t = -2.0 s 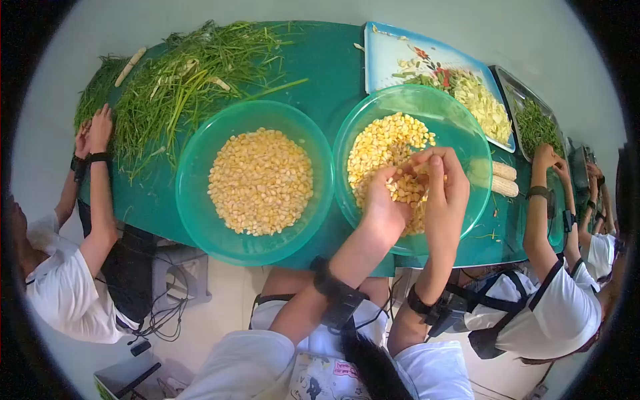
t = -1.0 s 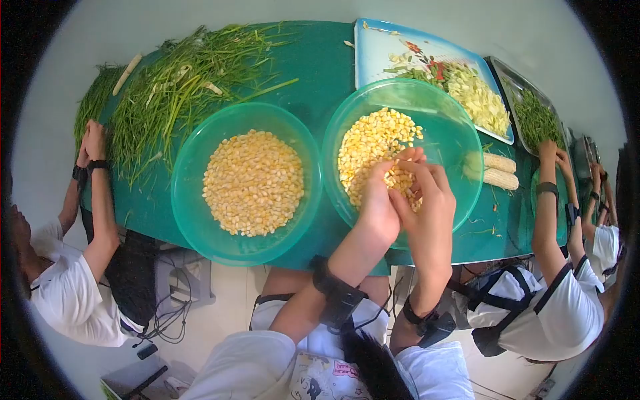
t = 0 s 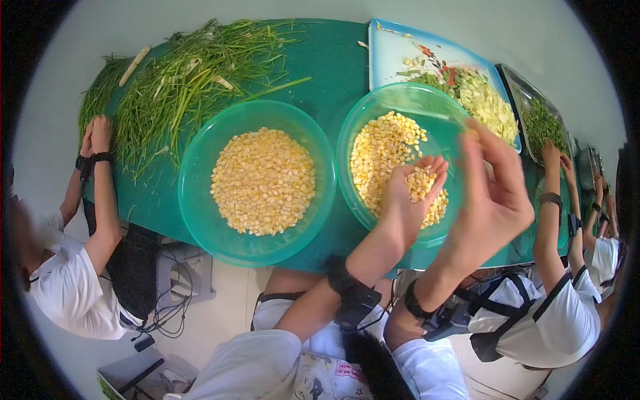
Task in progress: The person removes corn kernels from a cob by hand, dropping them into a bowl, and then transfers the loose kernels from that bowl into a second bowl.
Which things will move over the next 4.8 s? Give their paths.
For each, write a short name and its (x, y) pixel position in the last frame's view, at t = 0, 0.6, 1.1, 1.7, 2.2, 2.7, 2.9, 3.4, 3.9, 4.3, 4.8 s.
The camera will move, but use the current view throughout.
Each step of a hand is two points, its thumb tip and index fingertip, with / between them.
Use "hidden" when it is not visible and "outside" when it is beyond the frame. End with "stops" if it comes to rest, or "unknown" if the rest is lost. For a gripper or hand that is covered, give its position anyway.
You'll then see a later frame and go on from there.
handful of yellow corn kernels: (419, 183) (410, 179) (408, 181) (410, 184) (426, 177) (404, 178) (402, 182) (406, 179) (407, 178) (415, 182) (409, 180)
left hand: (412, 162)/(429, 157) (404, 159)/(426, 149) (403, 164)/(423, 152) (407, 165)/(422, 155) (407, 161)/(428, 157) (397, 157)/(417, 144) (400, 163)/(419, 147) (405, 160)/(421, 150) (408, 161)/(420, 153) (412, 164)/(427, 155) (396, 163)/(418, 154)
right hand: (460, 140)/(472, 119) (422, 200)/(431, 168) (411, 194)/(418, 170) (454, 181)/(460, 172) (340, 141)/(327, 112) (450, 189)/(453, 176) (408, 197)/(412, 175) (423, 194)/(428, 186) (413, 192)/(419, 178) (448, 185)/(453, 177) (343, 159)/(348, 126)

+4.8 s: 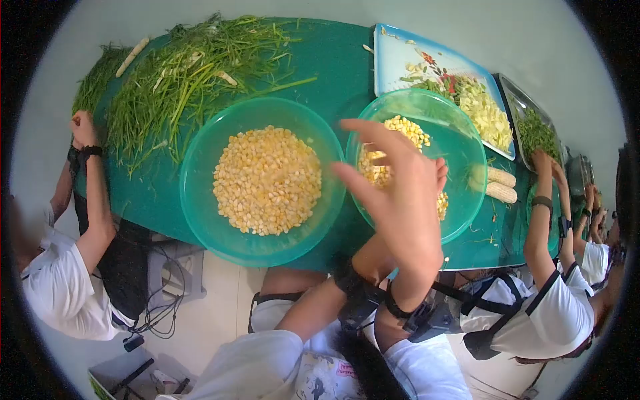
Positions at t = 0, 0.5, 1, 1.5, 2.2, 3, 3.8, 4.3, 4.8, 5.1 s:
handful of yellow corn kernels: (413, 183) (407, 180) (413, 184) (428, 184) (404, 180) (417, 181) (412, 182) (408, 182) (411, 188) (411, 188)
right hand: (361, 161)/(367, 129) (409, 186)/(415, 172) (451, 187)/(456, 178) (387, 155)/(391, 127) (416, 190)/(420, 179) (442, 187)/(445, 179) (386, 170)/(385, 147) (414, 193)/(421, 174) (435, 191)/(439, 184) (459, 186)/(461, 181)

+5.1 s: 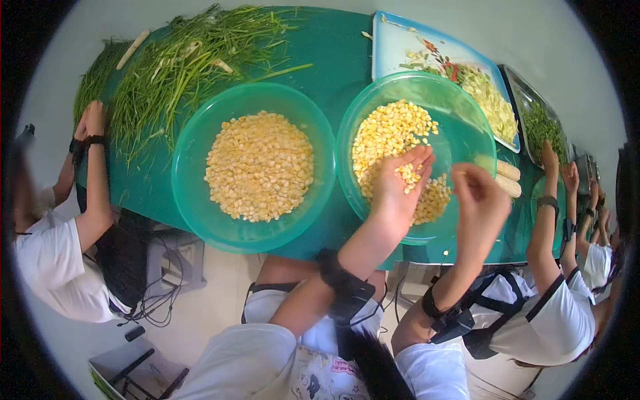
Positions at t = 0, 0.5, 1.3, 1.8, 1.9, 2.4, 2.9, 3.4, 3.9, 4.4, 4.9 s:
handful of yellow corn kernels: (408, 176) (406, 174) (404, 170) (410, 176) (411, 177) (406, 177) (392, 165) (399, 161) (403, 165) (421, 182) (411, 178)
green plastic bowl of bright yellow kernels: (416, 157) (416, 157) (416, 157) (416, 157) (416, 157) (419, 160) (423, 164) (427, 165) (424, 163) (420, 156) (420, 156)
left hand: (406, 156)/(420, 148) (398, 158)/(424, 151) (404, 158)/(425, 149) (405, 157)/(423, 148) (405, 158)/(423, 151) (398, 158)/(416, 157) (391, 145)/(392, 152) (396, 141)/(397, 144) (402, 137)/(398, 147) (411, 157)/(428, 155) (405, 159)/(418, 153)
right hand: (459, 174)/(461, 169) (367, 148)/(363, 116) (415, 173)/(419, 166) (462, 156)/(465, 149) (469, 139)/(474, 130) (450, 151)/(449, 142) (415, 179)/(415, 192) (404, 195)/(405, 201) (422, 171)/(430, 183) (438, 146)/(436, 159) (431, 153)/(424, 148)

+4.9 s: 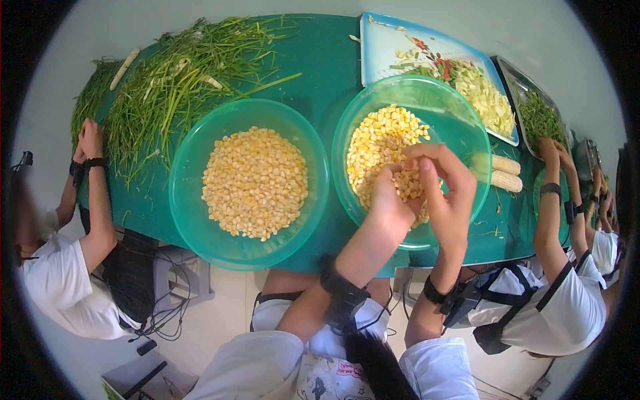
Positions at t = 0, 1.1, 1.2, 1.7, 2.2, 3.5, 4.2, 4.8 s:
handful of yellow corn kernels: (407, 184) hidden hidden (390, 181) (390, 179) hidden hidden hidden
left hand: (399, 165)/(413, 158) (405, 164)/(400, 177) (404, 163)/(398, 177) (384, 151)/(386, 156) (384, 148)/(388, 154) (403, 152)/(400, 164) unknown
right hand: (424, 160)/(416, 156) (445, 166)/(429, 163) (447, 165)/(432, 163) (441, 171)/(430, 171) (434, 175)/(425, 170) (383, 308)/(386, 306) (328, 316)/(322, 307) (323, 319)/(324, 314)

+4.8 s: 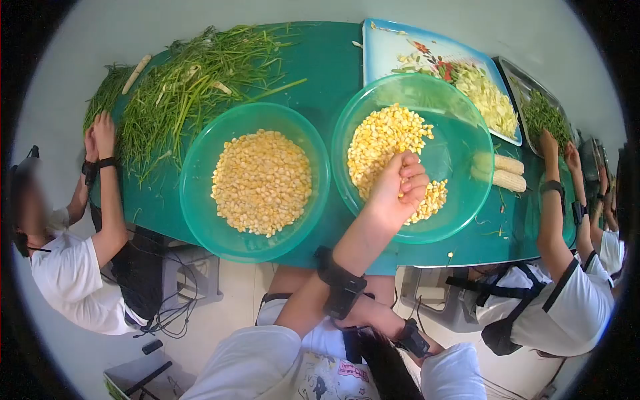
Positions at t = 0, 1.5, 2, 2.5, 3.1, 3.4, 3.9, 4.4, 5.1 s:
right hand: (326, 317)/(326, 312) (322, 321)/(324, 308) (329, 320)/(328, 307) (417, 273)/(415, 255) (416, 183)/(422, 172) (424, 164)/(428, 158) (358, 115)/(356, 99) (410, 181)/(412, 167) (377, 121)/(380, 103)

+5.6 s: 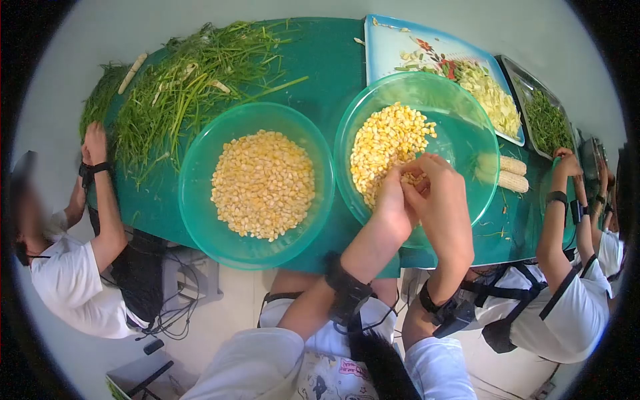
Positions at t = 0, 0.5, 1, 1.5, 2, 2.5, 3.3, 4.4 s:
right hand: (414, 184)/(415, 170) (414, 182)/(416, 171) (409, 183)/(412, 171) (424, 177)/(427, 171) (424, 171)/(427, 162) stops

